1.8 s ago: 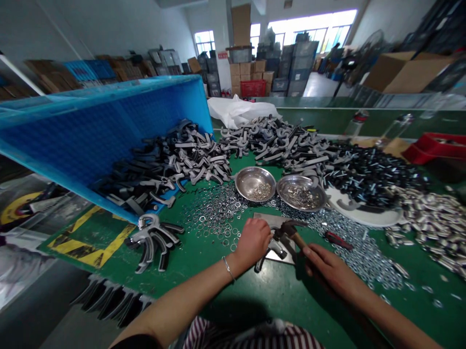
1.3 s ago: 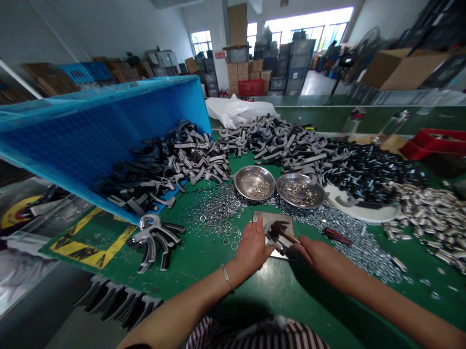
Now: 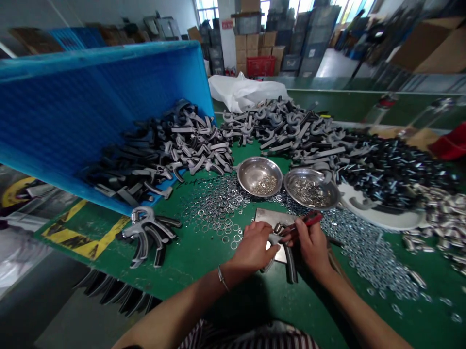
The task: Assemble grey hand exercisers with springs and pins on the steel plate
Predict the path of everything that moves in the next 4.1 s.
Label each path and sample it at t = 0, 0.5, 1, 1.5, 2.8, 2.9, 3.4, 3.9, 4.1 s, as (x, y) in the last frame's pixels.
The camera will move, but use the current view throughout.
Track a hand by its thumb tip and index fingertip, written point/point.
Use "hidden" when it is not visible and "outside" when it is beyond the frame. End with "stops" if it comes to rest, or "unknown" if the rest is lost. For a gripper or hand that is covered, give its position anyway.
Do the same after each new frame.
small red-handled tool: (306, 224) (289, 229) (312, 226) (288, 235) hidden hidden hidden (331, 230) (331, 230)
right hand: (297, 219)/(297, 223) (279, 228)/(284, 230) (302, 225)/(300, 227) (282, 233)/(283, 235) (265, 185)/(268, 183) (265, 185)/(269, 183) (267, 179)/(267, 180) (290, 237)/(289, 242) (283, 239)/(281, 240)

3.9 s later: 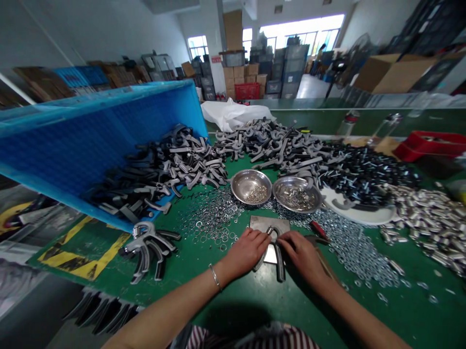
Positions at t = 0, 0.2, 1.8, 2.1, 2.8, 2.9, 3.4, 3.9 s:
wooden-handled claw hammer: hidden hidden (324, 259) (314, 248) (304, 248) stops
right hand: (280, 238)/(280, 243) (275, 241)/(273, 243) (332, 278)/(336, 275) (313, 269)/(310, 265) (302, 261)/(303, 268) (303, 263)/(302, 269) (300, 260)/(297, 266) (300, 261)/(296, 267)

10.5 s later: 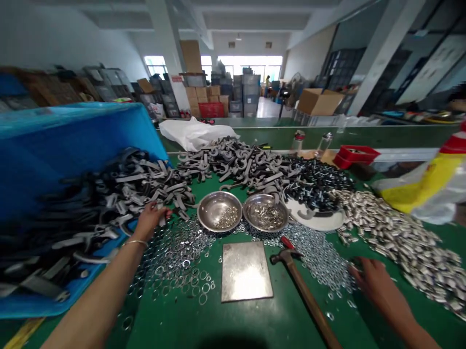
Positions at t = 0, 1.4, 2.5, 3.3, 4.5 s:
grey and black exerciser handle: (159, 210) (222, 305) outside (168, 283) (210, 291)
steel coil spring: (356, 264) (241, 297) (232, 310) (179, 273) (222, 300)
left hand: (164, 208)/(161, 207) (239, 302)/(239, 295) outside/(246, 340) (173, 270)/(186, 270) (220, 287)/(225, 287)
right hand: (350, 267)/(350, 266) (245, 292)/(242, 290) (225, 307)/(226, 308) (219, 268)/(218, 269) (230, 313)/(221, 296)

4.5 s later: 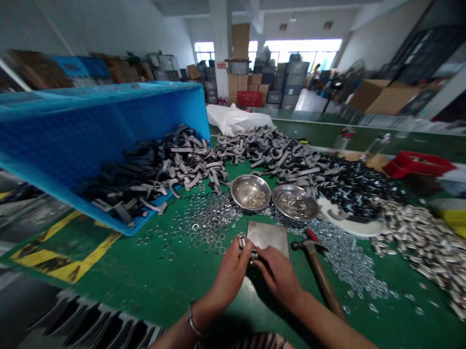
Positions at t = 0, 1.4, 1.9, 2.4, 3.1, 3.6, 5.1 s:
grey and black exerciser handle: (243, 245) hidden hidden (255, 274) (256, 269) (258, 253) (267, 241)
steel coil spring: (253, 255) hidden hidden (264, 279) (265, 276) (267, 264) (278, 239)
right hand: (258, 266)/(251, 252) (303, 275)/(298, 258) unknown

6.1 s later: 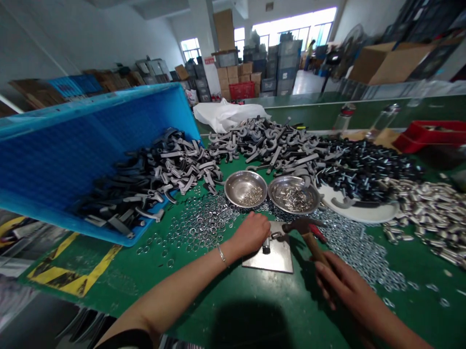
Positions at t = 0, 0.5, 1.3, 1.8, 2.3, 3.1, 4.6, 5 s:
wooden-handled claw hammer: (317, 252) (299, 244) (320, 266) stops
grey and black exerciser handle: (267, 243) (264, 241) hidden hidden (279, 302) (275, 303) (263, 261) (263, 261)
grey hooked exerciser handle: hidden hidden (262, 167) (239, 152) (229, 259) (262, 269) (260, 238) (260, 238)
steel coil spring: (276, 236) hidden hidden hidden (283, 263) (279, 266) (275, 238) (275, 238)
left hand: (271, 232)/(266, 232) (271, 256)/(265, 217) (252, 169)/(258, 168) (240, 155)/(242, 153) (242, 246)/(247, 247) (264, 268)/(269, 268) (290, 200)/(291, 201) unknown
right hand: (315, 264)/(309, 265) (302, 253)/(299, 259) unknown

